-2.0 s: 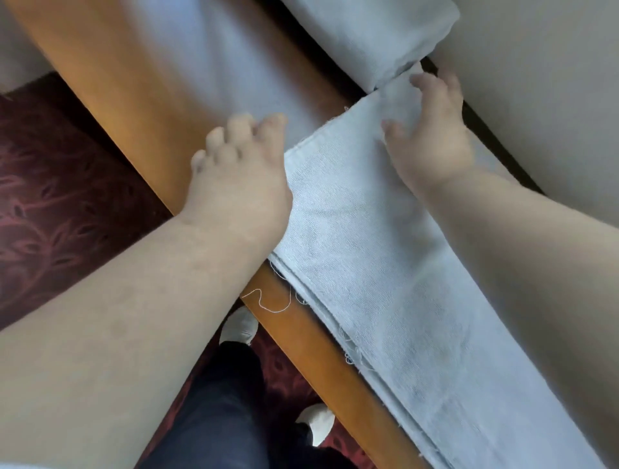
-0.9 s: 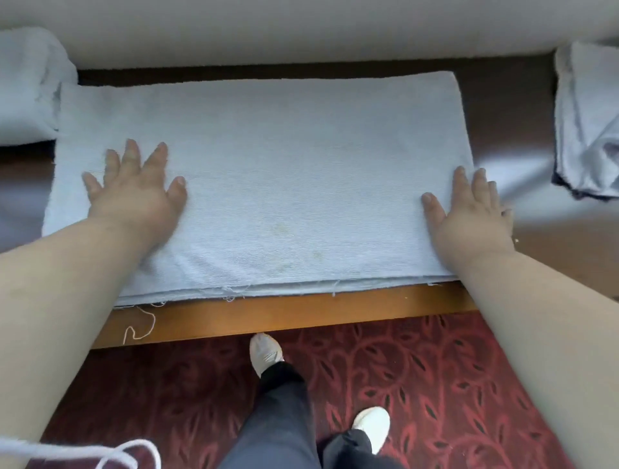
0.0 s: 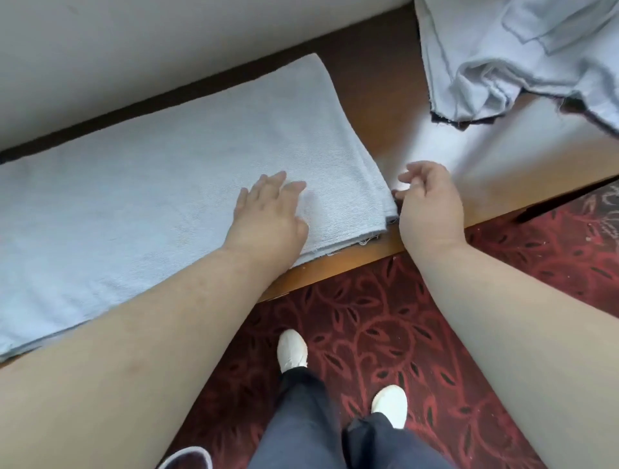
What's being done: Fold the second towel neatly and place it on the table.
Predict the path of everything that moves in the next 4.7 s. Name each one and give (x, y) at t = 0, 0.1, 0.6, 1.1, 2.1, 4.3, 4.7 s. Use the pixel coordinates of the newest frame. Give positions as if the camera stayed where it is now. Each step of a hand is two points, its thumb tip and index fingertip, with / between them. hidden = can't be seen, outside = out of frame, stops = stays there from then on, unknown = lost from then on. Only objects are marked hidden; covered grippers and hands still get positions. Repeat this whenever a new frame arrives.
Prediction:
large white towel with frayed patch: (169, 213) (172, 187) (232, 203) (211, 179) (242, 195) hidden hidden
left hand: (292, 214)/(295, 177) (312, 174)/(317, 146) (299, 69)/(319, 74) (306, 46)/(307, 55) (331, 52)/(308, 49) unknown
right hand: (417, 180)/(404, 166) (398, 187)/(389, 184) (365, 191)/(376, 200) (371, 176)/(381, 189) (378, 180)/(394, 183) unknown

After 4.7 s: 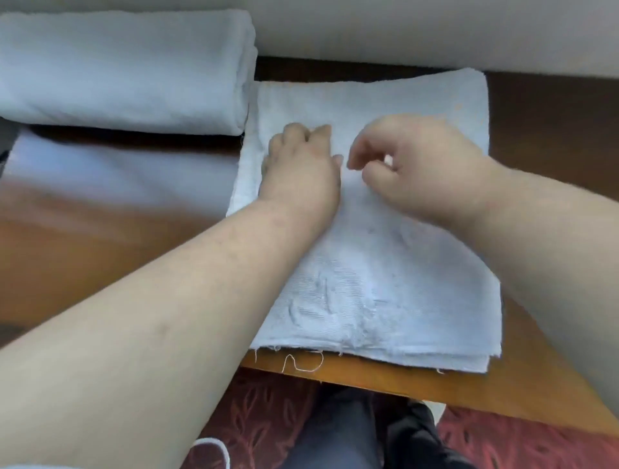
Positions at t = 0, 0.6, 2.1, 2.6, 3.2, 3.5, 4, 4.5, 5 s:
large white towel with frayed patch: hidden (416, 253) (440, 202) (437, 205) (444, 196) (450, 178) (481, 175) (470, 191) (470, 192)

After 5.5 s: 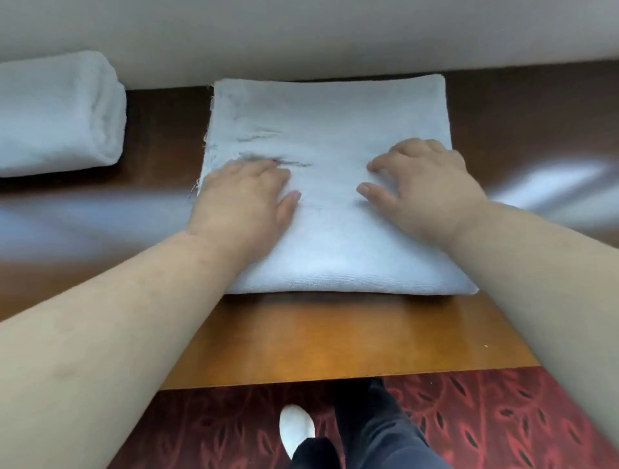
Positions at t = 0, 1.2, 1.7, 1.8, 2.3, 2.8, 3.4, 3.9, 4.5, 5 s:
large white towel with frayed patch: (331, 179) (331, 179) (326, 206) (329, 234) (342, 265) (339, 189) (340, 184) (335, 188) (347, 182) (347, 182)
left hand: (294, 192)/(285, 167) (296, 293)/(289, 223) (228, 324)/(238, 282) (233, 360)/(241, 312) (217, 351)/(187, 308) (200, 138)/(185, 137) (206, 142)/(187, 131) (216, 177)/(190, 161) (355, 184)/(350, 144) (291, 168)/(275, 131)
right hand: (363, 183)/(371, 162) (397, 287)/(416, 215) (434, 316)/(428, 252) (446, 352)/(439, 285) (500, 355)/(506, 312) (489, 150)/(495, 129) (467, 129)/(455, 142) (442, 166)/(477, 150) (356, 171)/(362, 130) (394, 158)/(402, 121)

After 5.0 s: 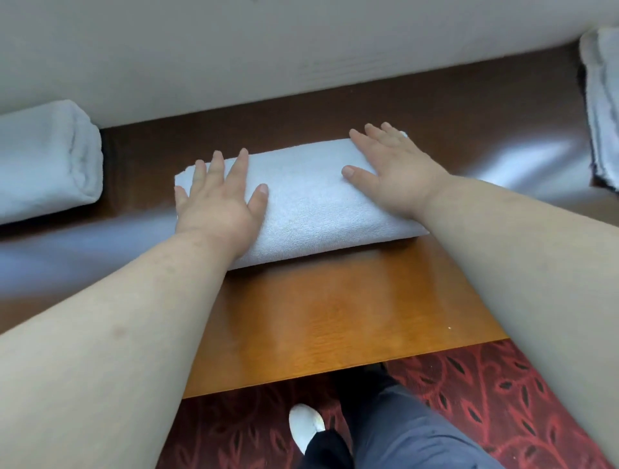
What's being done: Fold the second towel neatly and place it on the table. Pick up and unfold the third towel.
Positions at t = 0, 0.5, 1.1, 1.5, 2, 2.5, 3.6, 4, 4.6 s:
large white towel with frayed patch: (302, 201) (310, 194) (206, 188) outside outside outside outside stops
left hand: (255, 185)/(238, 151) (208, 188)/(160, 215) (76, 200)/(90, 226) outside outside outside outside outside unknown
right hand: (348, 166)/(356, 128) (401, 150)/(428, 157) (335, 110)/(331, 133) outside/(66, 28) outside (9, 92)/(65, 107) outside outside/(49, 9) unknown

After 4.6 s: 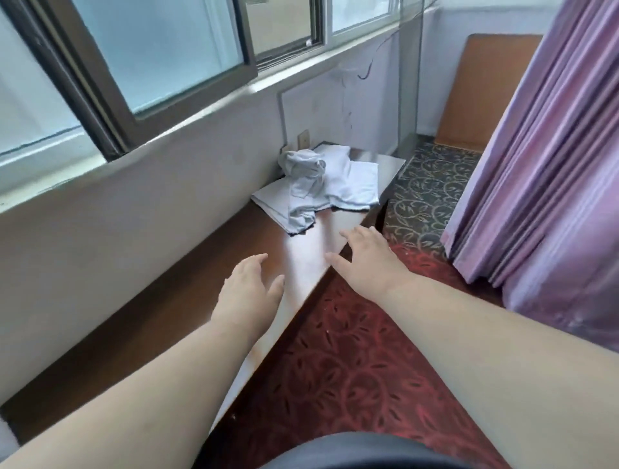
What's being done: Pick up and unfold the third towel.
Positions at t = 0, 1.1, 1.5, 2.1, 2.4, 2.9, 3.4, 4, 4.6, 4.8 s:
small white hand towel: (304, 172) (304, 172) (304, 172) (301, 163) (286, 154) (276, 178) (208, 270) (193, 323) (188, 328) (194, 350)
left hand: (279, 273)/(262, 253) (299, 173)/(285, 160) (298, 155)/(283, 146) (300, 159)/(286, 153) (301, 166)/(278, 147) (267, 177)/(266, 175) (200, 257)/(193, 263) (126, 354)/(100, 365) (191, 344)/(185, 328) (187, 304)/(178, 295)
right hand: (328, 252)/(343, 228) (319, 172)/(326, 156) (306, 159)/(305, 139) (313, 162)/(308, 163) (297, 161)/(294, 157) (274, 178)/(272, 176) (215, 261)/(202, 258) (252, 306)/(249, 299) (217, 316)/(213, 311) (208, 323)/(203, 322)

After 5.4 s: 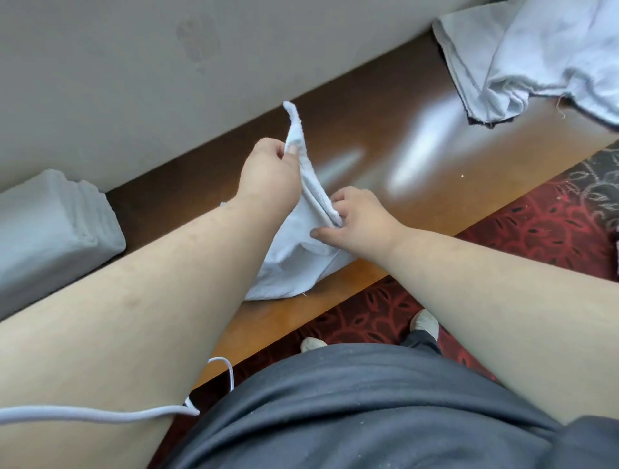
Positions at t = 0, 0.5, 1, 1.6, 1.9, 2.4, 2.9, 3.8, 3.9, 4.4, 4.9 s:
small white hand towel: (295, 242) (333, 208) (399, 164) (433, 153) (430, 157) (417, 156) (381, 152) (388, 184) (388, 191) (362, 188) (333, 221)
left hand: (290, 140)/(291, 158) (310, 95)/(331, 82) (391, 61)/(395, 51) (423, 103)/(418, 98) (411, 84)/(396, 71) (428, 110)/(422, 81) (300, 184)/(283, 173) (292, 201)/(289, 191) (279, 224)/(272, 220) (284, 264)/(273, 263) (251, 312)/(221, 315)
right hand: (312, 231)/(336, 234) (389, 200)/(383, 202) (466, 164)/(464, 162) (513, 173)/(516, 178) (498, 155)/(490, 138) (476, 173)/(461, 169) (407, 183)/(414, 188) (308, 204)/(309, 200) (307, 208)/(304, 210) (258, 146)/(257, 147) (245, 185)/(234, 178)

